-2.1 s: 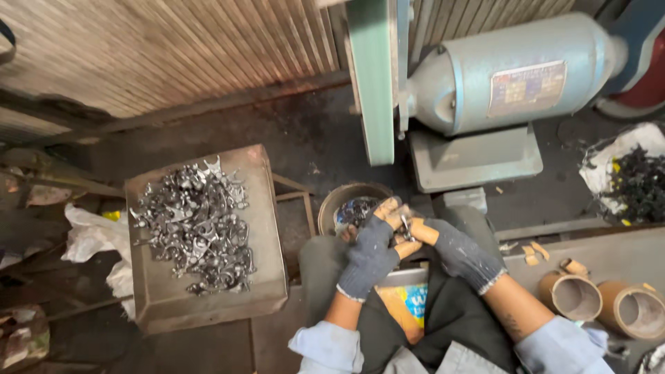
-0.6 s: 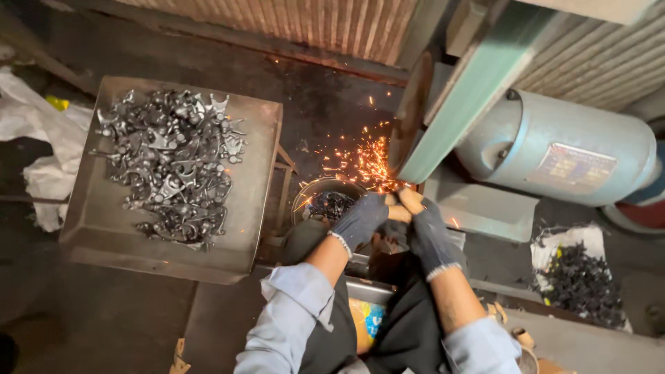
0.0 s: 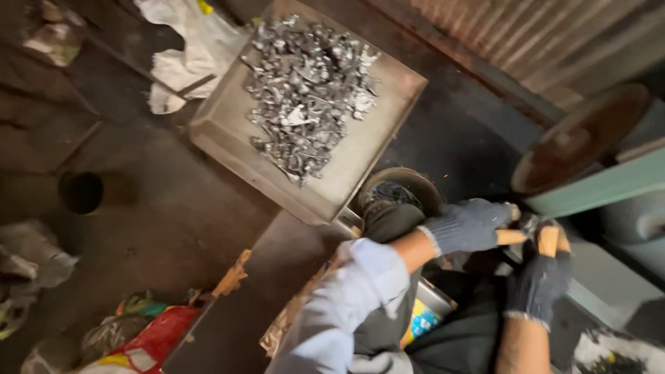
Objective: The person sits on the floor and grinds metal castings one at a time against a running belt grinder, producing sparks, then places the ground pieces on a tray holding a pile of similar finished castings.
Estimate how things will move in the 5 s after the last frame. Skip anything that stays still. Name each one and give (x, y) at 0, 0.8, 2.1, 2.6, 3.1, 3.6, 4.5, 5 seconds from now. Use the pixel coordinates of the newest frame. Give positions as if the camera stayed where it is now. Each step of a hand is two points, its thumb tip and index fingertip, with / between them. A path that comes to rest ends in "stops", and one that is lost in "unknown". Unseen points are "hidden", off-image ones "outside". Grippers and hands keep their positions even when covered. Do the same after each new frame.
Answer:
forked metal casting: hidden (450, 242) (504, 214) (510, 233) (490, 204) (492, 211) (496, 209) (490, 210)
left hand: (516, 241)/(509, 223) (461, 262)/(455, 225) (494, 214)/(493, 214) (501, 247)/(496, 218) (475, 213)/(471, 204) (479, 223)/(465, 217) (490, 225)/(489, 222) (479, 219)/(468, 213)
right hand: (556, 229)/(547, 219) (464, 243)/(461, 226) (512, 222)/(498, 216) (525, 241)/(536, 226) (499, 206)/(484, 208) (513, 212)/(491, 206) (510, 213)/(495, 216) (510, 212)/(492, 202)

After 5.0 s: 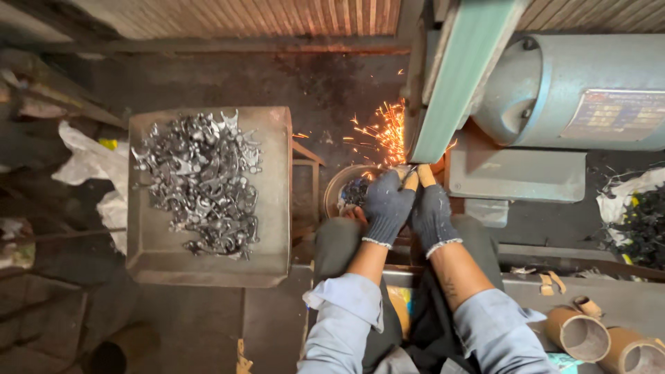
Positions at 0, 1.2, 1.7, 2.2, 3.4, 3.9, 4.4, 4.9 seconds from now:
forked metal casting: (412, 168) (417, 167) (428, 166) (444, 173) (435, 206) (429, 177) (427, 194) (417, 171)
left hand: (411, 180)/(400, 181) (415, 174)/(413, 174) (431, 173)/(426, 174) (441, 183)/(436, 178) (430, 230)/(429, 196) (423, 191)/(434, 182) (423, 221)/(431, 194) (421, 193)/(420, 189)
right hand: (425, 162)/(407, 162) (426, 170)/(414, 174) (441, 168)/(430, 174) (453, 184)/(449, 170) (426, 219)/(424, 204) (420, 200)/(418, 176) (422, 198)/(414, 183) (419, 172)/(410, 173)

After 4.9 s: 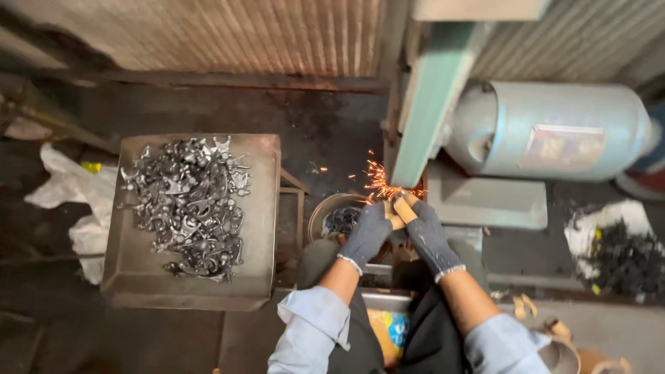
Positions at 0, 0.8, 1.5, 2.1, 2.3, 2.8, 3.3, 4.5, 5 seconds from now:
forked metal casting: (396, 197) (411, 195) (280, 218) (184, 234) stops
forked metal casting: hidden hidden (356, 252) (383, 237) (389, 198) (401, 194) (415, 192) (396, 198) (409, 195)
left hand: (400, 220)/(400, 216) (429, 207)/(421, 202) (226, 221)/(211, 213) (386, 249)/(382, 241) (390, 206)/(380, 212) (401, 196)/(405, 196) (414, 197)/(417, 194) (398, 208)/(389, 207) (396, 206)/(416, 208)
right hand: (399, 199)/(390, 201) (439, 183)/(427, 183) (360, 269)/(358, 248) (392, 235)/(382, 247) (403, 195)/(386, 198) (414, 201)/(410, 197) (424, 194)/(420, 190) (410, 192)/(395, 194) (401, 200)/(403, 202)

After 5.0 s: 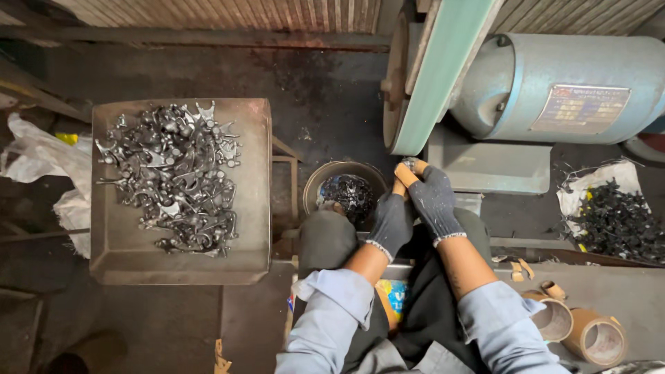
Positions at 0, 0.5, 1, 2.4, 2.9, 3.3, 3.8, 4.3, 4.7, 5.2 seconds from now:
forked metal casting: (408, 163) (392, 162) (403, 162) (405, 169) (412, 193) (410, 208) (396, 169) (400, 174) (394, 164) (424, 154)
left hand: (394, 175)/(415, 176) (389, 167)/(389, 164) (404, 166)/(402, 167) (409, 186)/(412, 170) (408, 212)/(415, 181) (412, 229)/(416, 197) (397, 172)/(404, 173) (407, 202)/(400, 172) (402, 180)/(407, 179) (430, 159)/(440, 161)
right hand: (400, 168)/(402, 170) (401, 162)/(392, 168) (413, 161)/(407, 171) (401, 190)/(395, 167) (403, 213)/(411, 170) (421, 219)/(404, 201) (396, 177)/(393, 168) (400, 180)/(390, 173) (402, 161)/(396, 166) (437, 139)/(428, 144)

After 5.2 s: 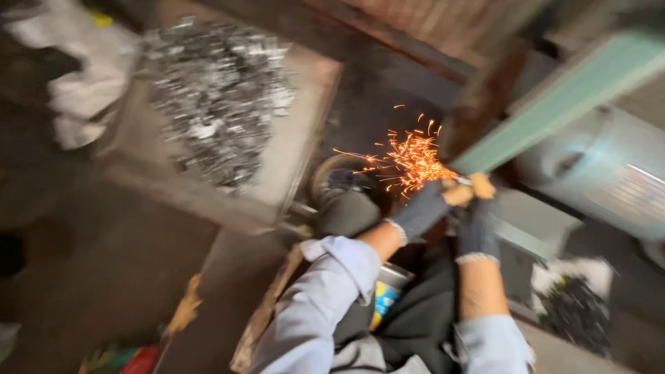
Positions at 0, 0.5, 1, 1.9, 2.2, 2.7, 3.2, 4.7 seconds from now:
forked metal casting: hidden (391, 223) (412, 228) (430, 180) (444, 184) (466, 192) (431, 173) (431, 174)
left hand: (472, 188)/(476, 194) (232, 140)/(234, 134) (407, 251)/(404, 226) (426, 186)/(426, 183) (438, 190)/(433, 186) (456, 205)/(455, 196) (421, 185)/(418, 177) (424, 177)/(422, 176)
right hand: (478, 174)/(466, 174) (398, 226)/(406, 208) (429, 212)/(414, 209) (436, 188)/(427, 187) (456, 190)/(444, 187) (478, 198)/(483, 184) (437, 174)/(425, 176) (438, 180)/(425, 181)

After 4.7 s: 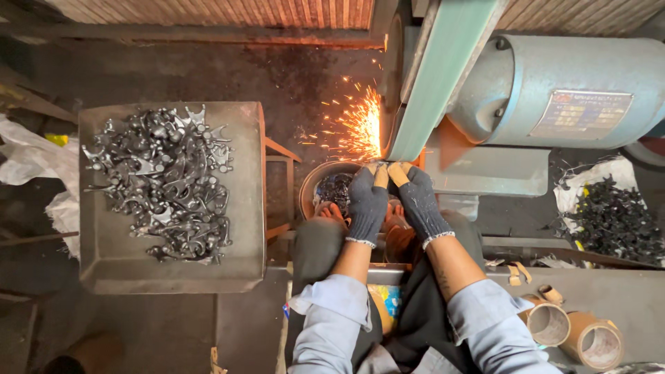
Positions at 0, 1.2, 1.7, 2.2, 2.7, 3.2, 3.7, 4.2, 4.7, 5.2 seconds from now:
forked metal casting: (387, 162) (414, 164) (404, 196) (394, 174) (403, 224) (395, 172) (397, 182) (390, 169) (413, 159) hidden
left hand: (382, 168)/(381, 167) (414, 170)/(410, 168) (401, 219)/(402, 186) (397, 189)/(400, 176) (416, 247)/(415, 211) (392, 173)/(400, 175) (405, 218)/(407, 182) (402, 189)/(404, 187) (422, 162)/(432, 167) (189, 193)/(173, 181)
right hand: (394, 166)/(384, 171) (426, 169)/(414, 171) (413, 215)/(411, 188) (389, 186)/(384, 174) (411, 227)/(389, 221) (389, 174)/(383, 173) (399, 192)/(387, 184) (399, 164)/(390, 173) (428, 145)/(421, 154) (370, 215)/(370, 195)

